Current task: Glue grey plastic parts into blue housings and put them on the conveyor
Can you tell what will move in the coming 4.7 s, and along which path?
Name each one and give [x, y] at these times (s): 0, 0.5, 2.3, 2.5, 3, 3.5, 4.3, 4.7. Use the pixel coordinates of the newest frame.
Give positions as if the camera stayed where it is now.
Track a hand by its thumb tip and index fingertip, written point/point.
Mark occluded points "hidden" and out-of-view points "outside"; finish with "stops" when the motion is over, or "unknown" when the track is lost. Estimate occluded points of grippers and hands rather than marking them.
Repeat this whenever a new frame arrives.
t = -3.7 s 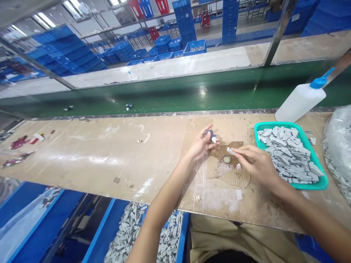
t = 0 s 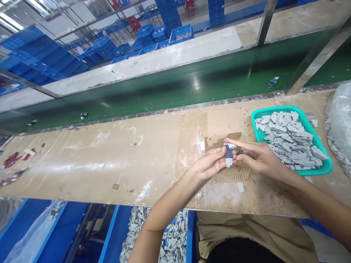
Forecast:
blue plastic housing: [229, 153] hidden hidden [198, 117] [183, 108] [169, 100] stops
small grey plastic part: [231, 146] hidden hidden [199, 113] [184, 105] [171, 98] stops
blue plastic housing: [273, 81] [273, 81] [273, 81] [273, 81] [273, 81] [258, 76] [226, 147] [218, 147]
small grey plastic part: hidden hidden hidden hidden hidden hidden [237, 135] [235, 145]
left hand: [228, 148]/[232, 152] [236, 169]/[239, 162] unknown
right hand: [235, 156]/[224, 140] [232, 183]/[222, 167] [245, 148]/[241, 126] [271, 126]/[265, 118] [268, 130]/[259, 127] [268, 128]/[258, 127] [237, 135]/[237, 136] [236, 146]/[229, 144]

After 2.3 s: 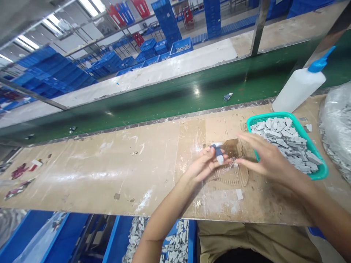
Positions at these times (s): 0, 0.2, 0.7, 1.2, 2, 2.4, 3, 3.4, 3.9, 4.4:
blue plastic housing: hidden [197, 124] [182, 116] [169, 109] stops
small grey plastic part: hidden [198, 120] [184, 113] [171, 107] stops
blue plastic housing: [228, 96] [228, 96] [228, 96] [226, 97] [216, 159] [211, 156] [188, 151] [177, 151] [185, 150] [183, 151]
small grey plastic part: hidden hidden hidden hidden [232, 142] [231, 152] [223, 153] [219, 157] stops
right hand: [241, 155]/[235, 134] [266, 132]/[260, 124] [264, 136]/[255, 133] [263, 134]/[255, 133] [231, 144]/[232, 144] [232, 153]/[226, 151] [226, 154]/[223, 153] [224, 159]/[219, 158] [224, 162]/[218, 159] [226, 160]/[216, 155]

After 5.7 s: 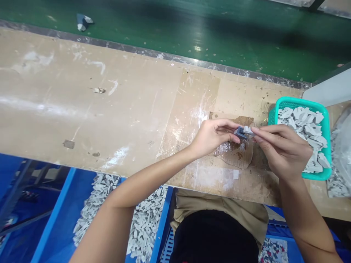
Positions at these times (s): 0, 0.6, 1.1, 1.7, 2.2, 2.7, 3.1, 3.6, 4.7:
blue plastic housing: [241, 134] [241, 134] [254, 131] hidden hidden [277, 56] hidden hidden hidden
small grey plastic part: [247, 130] [244, 131] [255, 128] hidden hidden [284, 46] hidden hidden hidden
left hand: [241, 140]/[242, 131] [242, 140]/[243, 133] [236, 137]/[239, 132] [237, 123]/[234, 108] [219, 117]/[218, 116] [215, 72]/[215, 68] [260, 82]/[257, 75] [287, 117]/[275, 119] [298, 124]/[280, 117]
right hand: [255, 138]/[257, 128] [252, 141]/[250, 131] [252, 141]/[239, 136] [305, 126]/[338, 103] [339, 119]/[347, 98] [281, 129]/[284, 116] [281, 131]/[271, 123] [325, 121]/[334, 105] [300, 129]/[277, 119]

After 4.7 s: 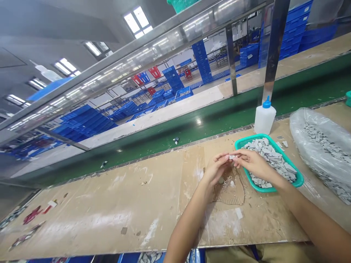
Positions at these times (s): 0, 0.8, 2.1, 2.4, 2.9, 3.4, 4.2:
blue plastic housing: [286, 104] [286, 104] [286, 104] [286, 104] [286, 104] [286, 104] [200, 131]
small grey plastic part: [232, 157] [222, 168] [215, 177] [215, 178] [216, 178] [216, 175] [217, 174]
left hand: [229, 157]/[228, 155] [223, 173]/[222, 171] [202, 158]/[204, 161] [207, 160]/[208, 163] [207, 161]/[209, 164] [200, 152]/[203, 151] [202, 134]/[204, 130]
right hand: [232, 158]/[227, 156] [222, 172]/[218, 166] [220, 179]/[215, 179] [221, 180]/[215, 180] [221, 179]/[216, 179] [221, 174]/[215, 173] [223, 173]/[219, 174]

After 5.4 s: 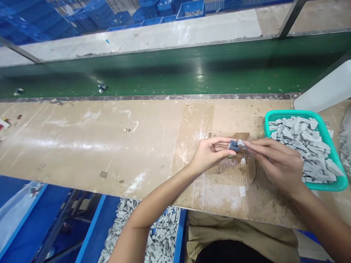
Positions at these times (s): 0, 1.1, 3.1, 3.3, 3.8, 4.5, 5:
blue plastic housing: [234, 147] [237, 153] [185, 90] stops
small grey plastic part: [241, 143] [237, 150] [186, 87] stops
small grey plastic part: hidden hidden hidden hidden hidden [254, 150] [245, 148]
left hand: [238, 156]/[236, 143] [239, 162]/[237, 145] [205, 110]/[201, 103] [200, 117]/[200, 110] [200, 118]/[202, 111] [258, 163]/[252, 150] [251, 159]/[243, 152]
right hand: [253, 151]/[243, 143] [252, 155]/[238, 151] [273, 135]/[268, 127] [272, 136]/[267, 130] [273, 130]/[271, 133] [256, 152]/[249, 146] [247, 152]/[245, 148]

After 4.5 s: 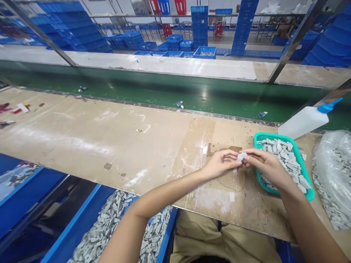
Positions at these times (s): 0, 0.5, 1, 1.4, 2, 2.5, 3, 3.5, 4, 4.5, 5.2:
blue plastic housing: [263, 114] [263, 114] [263, 114] [263, 114] [263, 114] [263, 114] [263, 114] [211, 107] [217, 111] [216, 134] [222, 144]
small grey plastic part: [242, 156] [236, 155] [233, 153] [231, 154] [223, 160] [222, 160] [222, 159] [224, 158] [225, 158] [225, 161] [237, 152]
left hand: [244, 165]/[242, 158] [239, 162]/[234, 158] [232, 155]/[233, 150] [231, 157]/[233, 152] [207, 128]/[204, 129] [207, 129]/[205, 130] [207, 128]/[204, 129] [212, 112]/[208, 107] [214, 115]/[212, 107] [216, 138]/[210, 127] [224, 152]/[222, 142]
right hand: [243, 156]/[239, 154] [237, 157]/[236, 155] [233, 155]/[233, 151] [232, 159]/[232, 153] [228, 165]/[224, 161] [228, 165]/[224, 162] [229, 163]/[223, 161] [233, 164]/[223, 159] [233, 164]/[223, 161] [232, 164]/[223, 162] [244, 160]/[241, 150]

